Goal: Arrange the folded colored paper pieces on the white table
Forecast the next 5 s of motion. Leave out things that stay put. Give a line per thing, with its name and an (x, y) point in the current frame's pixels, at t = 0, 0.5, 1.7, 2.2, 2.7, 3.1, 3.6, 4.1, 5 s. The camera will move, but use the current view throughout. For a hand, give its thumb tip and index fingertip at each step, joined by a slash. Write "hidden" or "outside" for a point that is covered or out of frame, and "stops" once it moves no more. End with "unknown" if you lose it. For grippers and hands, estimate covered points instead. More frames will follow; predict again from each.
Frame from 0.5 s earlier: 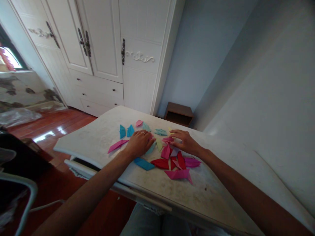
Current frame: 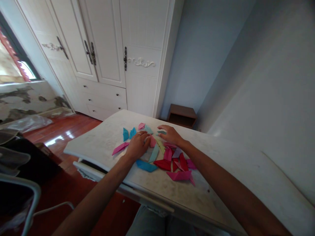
slim red folded paper: (183, 162) (183, 162) (183, 162) (188, 166) (184, 158) (187, 155) (207, 141) (200, 141) hidden
pale blue folded paper: (148, 130) (152, 126) (156, 127) stops
yellow-green folded paper: (160, 146) (160, 146) (159, 142) (153, 137) stops
short magenta folded paper: (168, 154) (168, 154) (168, 154) (167, 148) (158, 143) stops
lavender folded paper: (177, 153) (177, 153) (186, 151) (203, 149) (203, 149) (203, 149) (203, 149) (203, 149) (198, 147)
magenta folded paper: (190, 164) (190, 164) (197, 165) hidden hidden hidden (198, 165) stops
red folded paper: (175, 165) (175, 165) (175, 165) (179, 158) (175, 160) stops
left hand: (150, 137)/(151, 136) (140, 133)/(144, 131) (158, 142)/(158, 141) (175, 165)/(175, 159) (172, 168)/(173, 156) (182, 188)/(181, 180) (176, 183)/(178, 172) (178, 184)/(179, 171) (183, 187)/(180, 171)
right hand: (159, 134)/(156, 129) (156, 131)/(155, 131) (190, 153)/(185, 150) (184, 173)/(178, 161) (185, 162)/(180, 156) (187, 158)/(183, 154) (207, 139)/(208, 135) (203, 140)/(202, 136) (200, 151)/(198, 150)

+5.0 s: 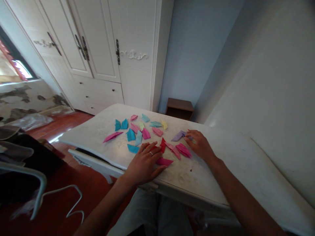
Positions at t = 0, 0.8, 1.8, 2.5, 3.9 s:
teal folded paper: (131, 135) (131, 135) (122, 133) stops
left hand: (165, 167)/(165, 154) (133, 148)/(129, 139) (142, 143)/(138, 136) (148, 127)/(149, 125) (161, 155)/(152, 164)
right hand: (186, 137)/(185, 137) (179, 140)/(177, 140) (182, 141)/(180, 142) (179, 145)/(177, 146) (210, 142)/(213, 156)

